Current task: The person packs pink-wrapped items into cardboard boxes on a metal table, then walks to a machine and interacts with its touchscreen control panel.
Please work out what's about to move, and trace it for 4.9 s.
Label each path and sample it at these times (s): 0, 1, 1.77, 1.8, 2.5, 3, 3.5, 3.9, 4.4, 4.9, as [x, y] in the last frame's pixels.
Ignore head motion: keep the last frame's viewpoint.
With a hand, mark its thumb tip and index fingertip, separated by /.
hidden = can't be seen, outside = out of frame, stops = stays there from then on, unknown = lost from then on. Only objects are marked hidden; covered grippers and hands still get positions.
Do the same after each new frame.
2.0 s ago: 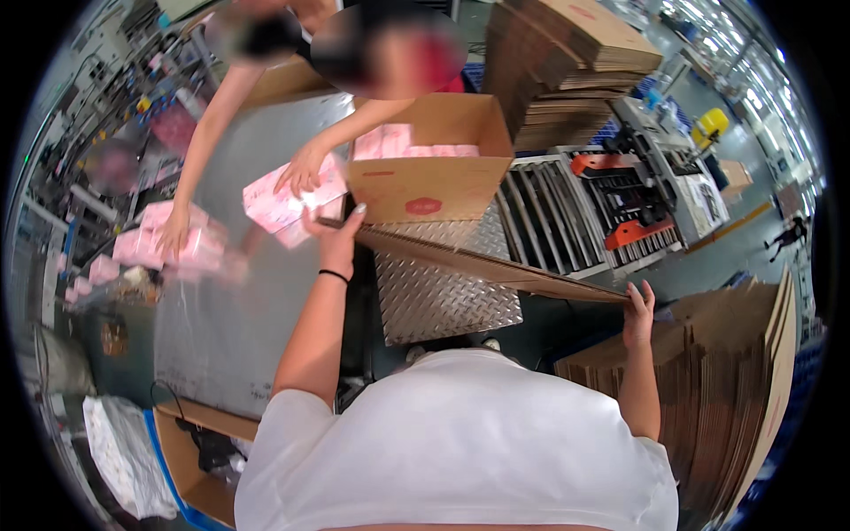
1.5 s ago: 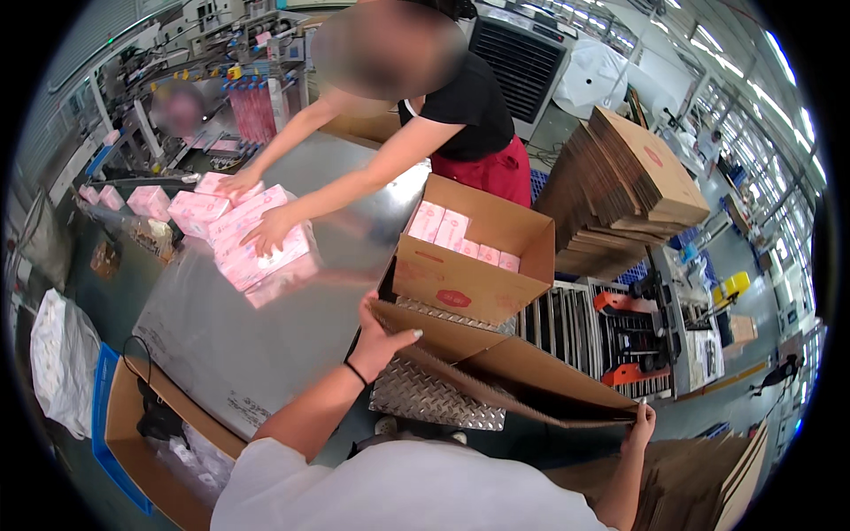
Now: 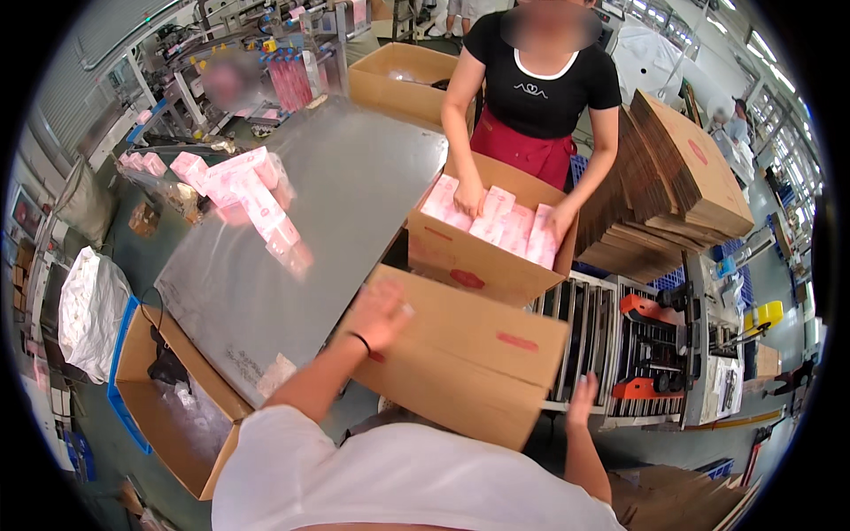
brown cardboard box: [454, 356] [490, 376] [446, 335] [448, 335] [455, 335] [445, 333] [437, 333] [435, 338] [446, 340] [442, 334]
small clear plastic packet: hidden hidden hidden hidden hidden hidden hidden [159, 398] [387, 323] hidden
left hand: [407, 312]/[398, 283] [383, 362]/[385, 334] [173, 334]/[167, 328] [168, 343]/[163, 339] [252, 369]/[254, 370] [291, 347]/[292, 347] [273, 339]/[274, 339] [169, 402]/[171, 403] [388, 328]/[392, 325] [348, 318]/[349, 301]
right hand: [582, 381]/[589, 372] [574, 421]/[575, 410] [514, 394]/[514, 392] [517, 396]/[517, 395] [520, 391]/[532, 389] [514, 390]/[523, 391] [512, 387]/[518, 395] [515, 390]/[518, 391] [512, 388]/[513, 383] [518, 381]/[542, 349]

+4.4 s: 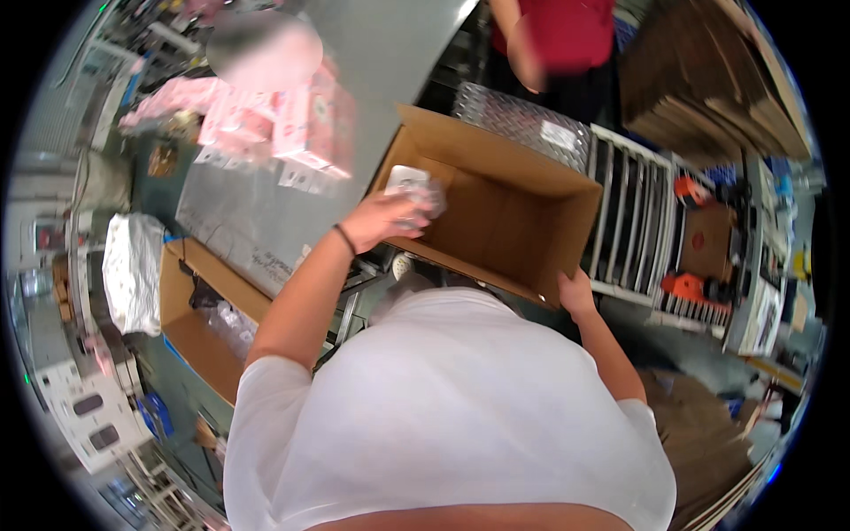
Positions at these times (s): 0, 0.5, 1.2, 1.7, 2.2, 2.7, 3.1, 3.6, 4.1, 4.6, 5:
row of pink tissue packs: [272, 117] [272, 117] [280, 84] [279, 168] [320, 159] [490, 206] [490, 201] [477, 213] [450, 197] stops
row of pink tissue packs: hidden hidden hidden hidden hidden hidden [241, 87] [241, 87] [230, 81] [255, 61] [283, 39]
left hand: [415, 201]/[422, 196] [371, 194]/[370, 174] [235, 129]/[209, 111] [253, 235]/[236, 216] [230, 190]/[247, 190] [386, 190]/[384, 176] [485, 194]/[445, 167] [351, 116]/[350, 109] [268, 155]/[251, 120] [214, 79]/[199, 95] [270, 76]/[266, 83]
right hand: [561, 270]/[562, 264] [569, 265]/[597, 230] [342, 51]/[371, 41] [338, 141]/[354, 88] [416, 82]/[405, 100] [610, 263]/[624, 242] [507, 218]/[529, 193] [500, 222]/[509, 191] [326, 127]/[300, 90] [341, 22]/outside [351, 20]/outside

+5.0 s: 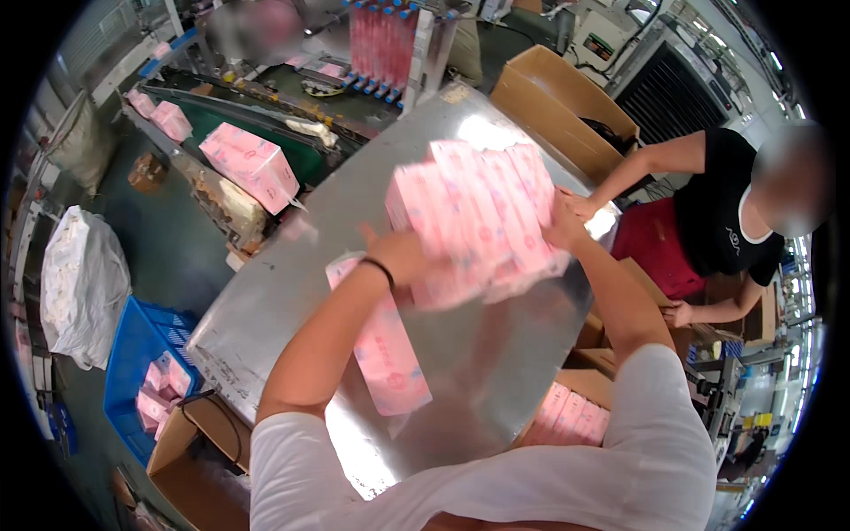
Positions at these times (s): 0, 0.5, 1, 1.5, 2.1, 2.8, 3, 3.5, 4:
brown cardboard box: [574, 405] [574, 405] [574, 405] [574, 405] [574, 405] [660, 461] [667, 456] [654, 452] [696, 419]
row of pink tissue packs: [471, 212] [446, 370] [476, 427] [682, 464] [668, 463] [716, 470] [716, 470] hidden hidden
left hand: [442, 265]/[413, 257] [369, 361]/[329, 304] [296, 394]/[313, 389] [551, 447]/[543, 416] [578, 427]/[580, 395] [599, 479]/[601, 451] [595, 470]/[602, 445] [581, 460]/[566, 445] [655, 408]/[652, 390]
right hand: [536, 222]/[551, 184] [514, 365]/[560, 315] [560, 376]/[527, 376] [654, 468]/[658, 456] [603, 442]/[605, 431] [615, 456]/[631, 439] [639, 438]/[653, 421] [635, 455]/[644, 440] [674, 421]/[684, 411]

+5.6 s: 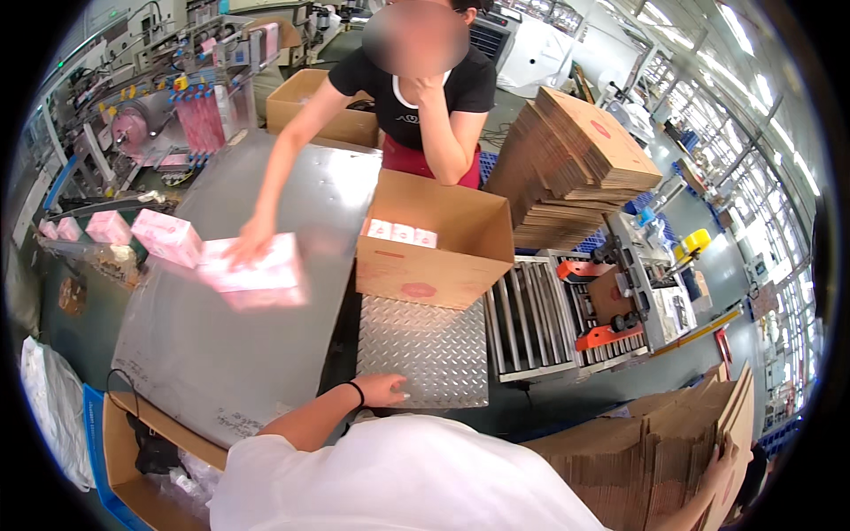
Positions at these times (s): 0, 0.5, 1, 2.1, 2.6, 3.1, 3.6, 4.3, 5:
brown cardboard box: [730, 445] [682, 426] [603, 390] [482, 349] [476, 353] [487, 347] [427, 343] [475, 339] [412, 332]
left hand: [404, 399]/[403, 380] [414, 394]/[413, 376] [375, 296]/[382, 287] [371, 345]/[343, 318] [461, 412]/[444, 411] [472, 363]/[489, 345] [376, 312]/[353, 297] [384, 345]/[383, 315] [178, 377]/[169, 370]

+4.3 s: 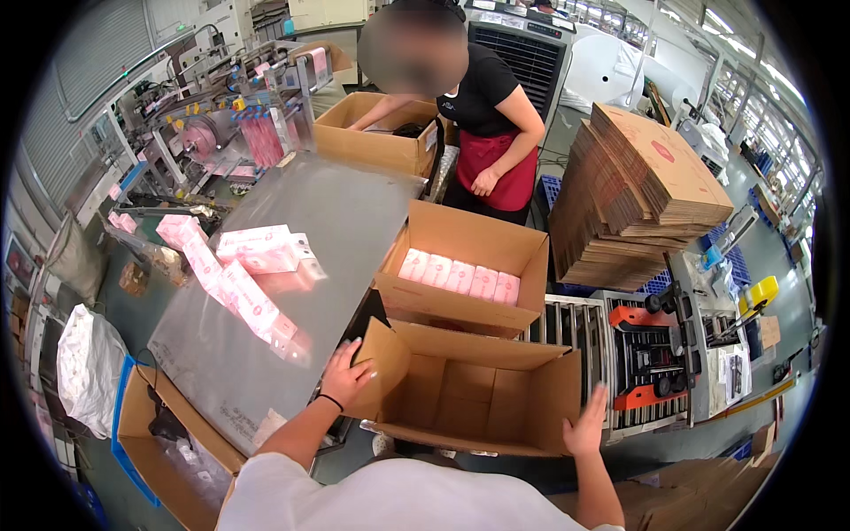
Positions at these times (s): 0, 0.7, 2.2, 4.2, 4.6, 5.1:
brown cardboard box: [467, 392] [419, 370] [442, 369] [431, 381] stops
small clear plastic packet: hidden hidden [175, 443] [207, 470] [200, 478] [213, 375]
left hand: [376, 380]/[377, 351] [188, 370]/[182, 363] [184, 449]/[184, 449] [191, 444]/[196, 446] [181, 451]/[185, 448] [205, 351]/[216, 344]
right hand: [553, 420]/[584, 387] [489, 429]/[493, 428] [510, 415]/[530, 391] [414, 395]/[406, 391] [370, 381]/[370, 380] [487, 506]/[483, 505]

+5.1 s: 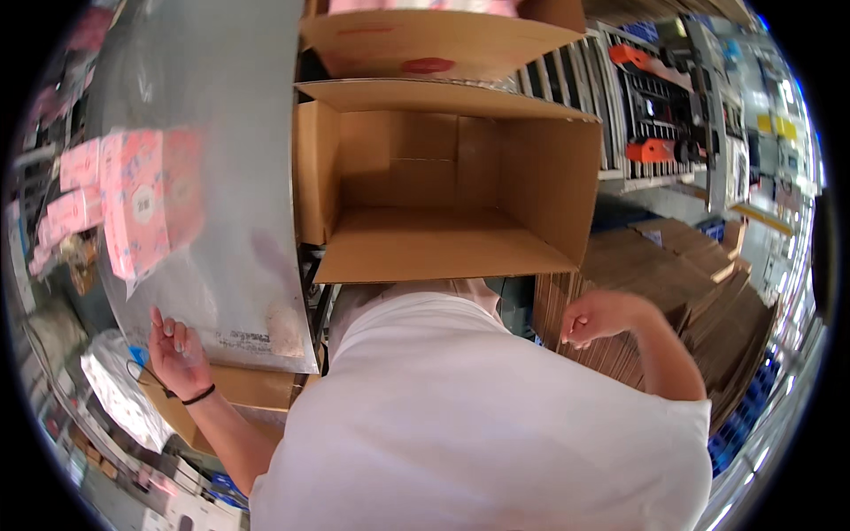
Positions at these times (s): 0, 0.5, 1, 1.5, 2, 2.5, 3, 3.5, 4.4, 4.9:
brown cardboard box: [452, 186] [455, 187] [433, 160] [426, 148] [433, 159] [536, 233] [447, 177] [404, 162] [533, 230] [533, 230]
single pink tissue pack: hidden hidden [81, 260] [81, 260] [89, 250] outside [408, 182] [334, 159] [434, 259] [434, 259]
small clear plastic packet: [187, 348] [169, 323] [240, 410] hidden hidden hidden hidden hidden hidden hidden
left hand: [157, 334]/[158, 310] [155, 313]/[142, 288] [239, 404]/[250, 399] [223, 338]/[198, 343] [170, 209]/[125, 213] [340, 292]/[209, 161] [361, 292]/[353, 255] [368, 286]/[362, 260] [287, 257]/[261, 244] [293, 255]/[280, 236]
right hand: [582, 334]/[573, 329] [555, 289]/[549, 270] [554, 190]/[553, 171] [545, 180]/[543, 164] [567, 197]/[594, 159] [415, 241]/[381, 106] [449, 196]/[445, 116] [330, 173]/[352, 143] unknown

